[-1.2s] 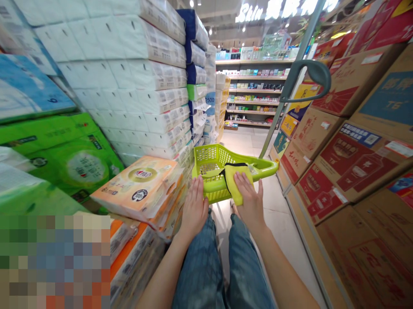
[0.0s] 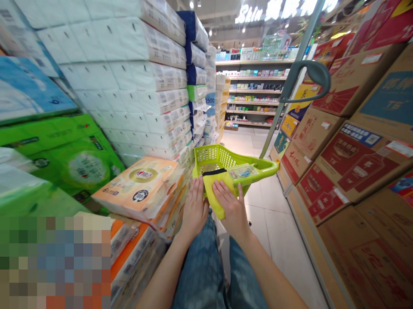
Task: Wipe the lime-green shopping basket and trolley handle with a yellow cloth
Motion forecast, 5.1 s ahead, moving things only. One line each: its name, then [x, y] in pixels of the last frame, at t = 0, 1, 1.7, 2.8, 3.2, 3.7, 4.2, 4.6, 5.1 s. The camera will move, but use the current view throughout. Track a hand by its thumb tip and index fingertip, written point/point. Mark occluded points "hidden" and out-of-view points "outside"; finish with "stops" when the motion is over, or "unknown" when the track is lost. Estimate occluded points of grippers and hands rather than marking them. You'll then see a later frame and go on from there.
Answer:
yellow cloth with black trim: [217, 189] [240, 180] [240, 181] [217, 189] [232, 185] [239, 182] [216, 191] [239, 183] [230, 185]
right hand: [221, 203]/[212, 185] [240, 196]/[235, 174] [239, 196]/[235, 175] [220, 204]/[211, 185] [228, 199]/[224, 179] [240, 197]/[234, 177] [218, 206]/[209, 188] [237, 198]/[234, 176] [233, 199]/[225, 180]

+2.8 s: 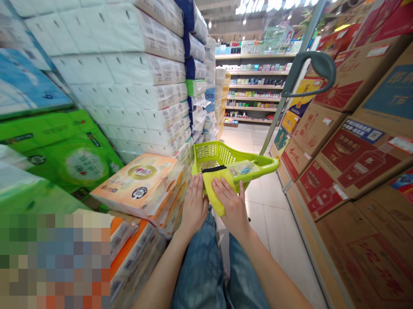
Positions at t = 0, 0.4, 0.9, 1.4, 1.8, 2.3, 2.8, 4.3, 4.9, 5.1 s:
yellow cloth with black trim: [217, 186] [232, 182] [239, 179] [216, 188] [239, 180] [230, 182] [217, 185] [259, 182] [237, 194] [272, 187]
lime-green shopping basket trolley with grey handle: [227, 168] [227, 168] [227, 168] [226, 168] [226, 168] [226, 169] [227, 169] [227, 175] [229, 177] [230, 178]
left hand: [205, 196]/[203, 176] [207, 194]/[202, 175] [207, 193]/[203, 175] [206, 195]/[202, 176] [207, 194]/[202, 175] [206, 194]/[203, 175] [206, 195]/[203, 175] [212, 201]/[221, 180] [221, 204]/[225, 184] [220, 206]/[225, 183]
right hand: [220, 201]/[211, 182] [228, 196]/[224, 176] [240, 194]/[234, 174] [217, 203]/[209, 185] [237, 195]/[234, 173] [233, 196]/[225, 176] [217, 198]/[210, 181] [260, 192]/[254, 175] [232, 208]/[232, 193] [264, 199]/[272, 183]

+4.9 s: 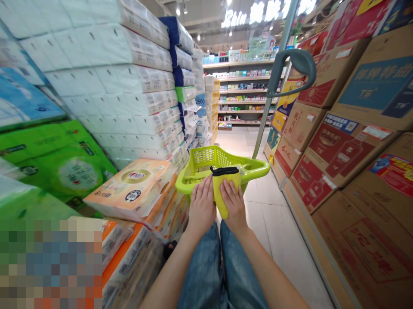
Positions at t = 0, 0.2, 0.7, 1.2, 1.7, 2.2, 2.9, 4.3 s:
yellow cloth with black trim: [226, 187] [258, 179] [228, 187] [230, 187] [246, 181] [255, 179] [255, 178] [247, 179]
right hand: [223, 202]/[221, 186] [253, 191]/[258, 174] [225, 202]/[222, 188] [229, 201]/[226, 185] [238, 194]/[243, 177] [249, 191]/[253, 174] [247, 191]/[253, 175] [240, 192]/[245, 176]

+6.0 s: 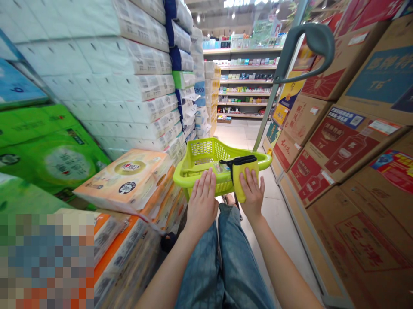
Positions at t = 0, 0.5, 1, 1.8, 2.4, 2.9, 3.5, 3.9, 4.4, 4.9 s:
yellow cloth with black trim: [244, 174] [228, 179] [236, 178] [226, 179] [244, 173] [256, 170] [245, 169] [239, 167] [241, 173] [258, 158]
right hand: [240, 187]/[240, 173] [223, 194]/[219, 181] [230, 191]/[231, 176] [219, 193]/[218, 177] [237, 187]/[238, 168] [251, 183]/[253, 164] [245, 181]/[239, 162] [232, 183]/[233, 172] [253, 177]/[237, 170] [263, 168]/[263, 151]

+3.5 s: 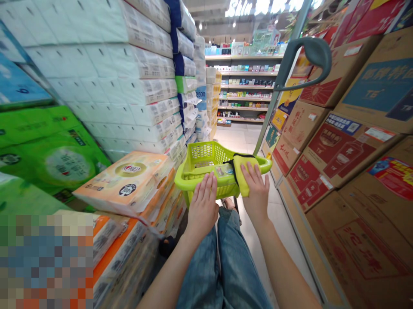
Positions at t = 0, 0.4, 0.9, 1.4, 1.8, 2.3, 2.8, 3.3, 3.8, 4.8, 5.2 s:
yellow cloth with black trim: [246, 173] [240, 171] [242, 177] [259, 162] [241, 174] [231, 178] [232, 176] [231, 178] [249, 175] [241, 176] [237, 177]
right hand: [246, 185]/[240, 166] [233, 186]/[234, 176] [253, 181]/[238, 173] [264, 173]/[264, 156] [241, 190]/[238, 168] [226, 196]/[221, 176] [228, 190]/[221, 174] [228, 193]/[226, 175] [242, 191]/[245, 170] [238, 193]/[237, 173] [230, 194]/[232, 174]

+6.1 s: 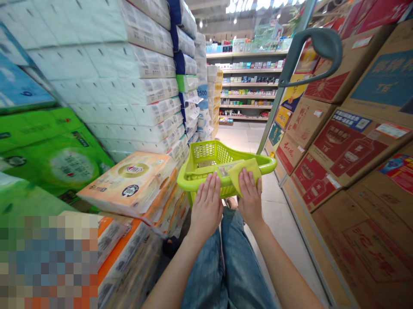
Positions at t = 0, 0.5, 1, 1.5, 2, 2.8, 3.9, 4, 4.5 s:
yellow cloth with black trim: [245, 174] [234, 178] [240, 178] [263, 175] [261, 175] [262, 176] [259, 176] [264, 178] [253, 176]
right hand: [243, 191]/[241, 173] [228, 196]/[227, 177] [235, 194]/[236, 172] [255, 191]/[261, 168] [255, 191]/[260, 168] [249, 190]/[261, 172] [252, 193]/[258, 173] [255, 193]/[264, 172] [247, 194]/[251, 174]

